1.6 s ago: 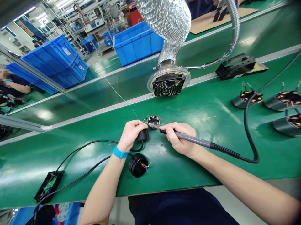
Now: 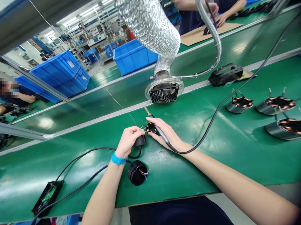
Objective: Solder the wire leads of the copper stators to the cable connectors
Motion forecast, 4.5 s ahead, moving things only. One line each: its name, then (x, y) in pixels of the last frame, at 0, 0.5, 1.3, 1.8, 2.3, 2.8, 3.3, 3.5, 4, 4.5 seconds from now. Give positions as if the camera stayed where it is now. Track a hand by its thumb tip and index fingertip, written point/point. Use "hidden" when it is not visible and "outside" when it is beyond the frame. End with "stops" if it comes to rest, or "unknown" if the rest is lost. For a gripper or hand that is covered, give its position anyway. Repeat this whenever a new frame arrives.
grey soldering iron: (161, 133) (166, 130) (163, 126) (166, 123) (165, 125) stops
copper-wound stator: (151, 128) (155, 125) (154, 123) stops
black cable connector: (140, 140) (139, 139) (143, 139) (147, 137) (146, 140) stops
thin solder wire: (123, 108) (119, 104) (121, 97) (123, 96) (126, 96) (121, 103) (119, 102) stops
left hand: (146, 131)/(144, 135) (145, 131)/(145, 133) (161, 121)/(148, 125) (160, 122)/(148, 127) (158, 123)/(149, 129) (157, 123)/(145, 128) (156, 126)/(142, 128) (156, 124)/(144, 129) (160, 126)/(147, 129) (157, 128)/(148, 131)
right hand: (151, 131)/(147, 119) (155, 129)/(152, 117) (153, 130)/(154, 112) (157, 127)/(156, 112) (156, 128)/(156, 113) stops

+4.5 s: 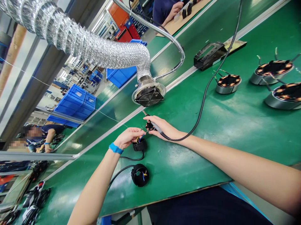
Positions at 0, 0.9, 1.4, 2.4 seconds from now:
thin solder wire: (111, 118) (110, 120) (110, 121) (119, 107)

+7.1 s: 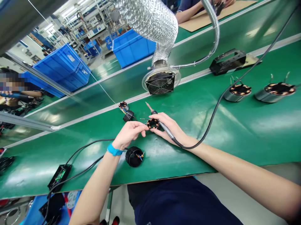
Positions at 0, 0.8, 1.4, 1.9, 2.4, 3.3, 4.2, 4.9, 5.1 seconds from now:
grey soldering iron: (167, 130) (167, 129) (170, 129) (168, 129) (166, 130) (157, 147) (162, 152) (162, 148) (160, 149)
copper-wound stator: (153, 124) (154, 124) (154, 125) (152, 125) (149, 129) (147, 127) stops
black cable connector: (135, 157) (135, 157) (135, 157) (135, 157) (137, 155) (141, 153) (143, 155) (136, 149) (137, 149)
thin solder wire: (106, 92) (109, 94) (118, 94) (75, 116) (97, 107) (108, 101) (109, 105) stops
left hand: (148, 126)/(149, 130) (142, 117)/(144, 125) (143, 115)/(145, 124) (144, 169)/(144, 160) (140, 149)/(138, 151) (141, 146)/(138, 149) (147, 151)/(144, 146) (143, 140)/(143, 142) (142, 139)/(143, 143)
right hand: (153, 129)/(150, 118) (154, 128)/(150, 118) (154, 129)/(150, 119) (153, 129)/(151, 119) (149, 133)/(149, 120) (139, 143)/(135, 135) (146, 143)/(141, 138) (147, 138)/(143, 133) (145, 140)/(141, 133)

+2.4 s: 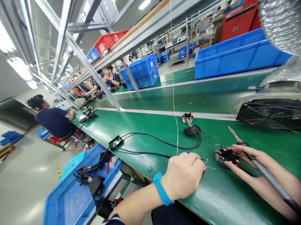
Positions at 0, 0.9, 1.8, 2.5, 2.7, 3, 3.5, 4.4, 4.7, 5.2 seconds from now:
grey soldering iron: (268, 176) (247, 187) (253, 199) (251, 194) (250, 193) (248, 190) (261, 171) outside outside outside
copper-wound stator: (228, 157) (232, 154) (232, 154) (232, 154) (232, 154) (232, 154) (232, 155) (233, 153) stops
black cable connector: (196, 172) (202, 174) (203, 178) (198, 166) (199, 167) (198, 168) (197, 148) stops
thin solder wire: (174, 106) (187, 105) (184, 109) (186, 110) (186, 110) (189, 106) (188, 106) stops
left hand: (207, 170)/(201, 170) (206, 168)/(200, 167) (212, 177)/(210, 170) (213, 163)/(210, 165) (212, 162)/(209, 166) (212, 164)/(210, 168) (212, 145)/(210, 150) (212, 143)/(211, 147) stops
right hand: (229, 162)/(232, 147) (211, 164)/(212, 153) (220, 169)/(218, 160) (224, 166)/(222, 157) (221, 166)/(221, 155) (224, 165)/(217, 154) (235, 149)/(226, 138) (250, 149)/(238, 149) (248, 148)/(236, 149) (258, 147)/(243, 148)

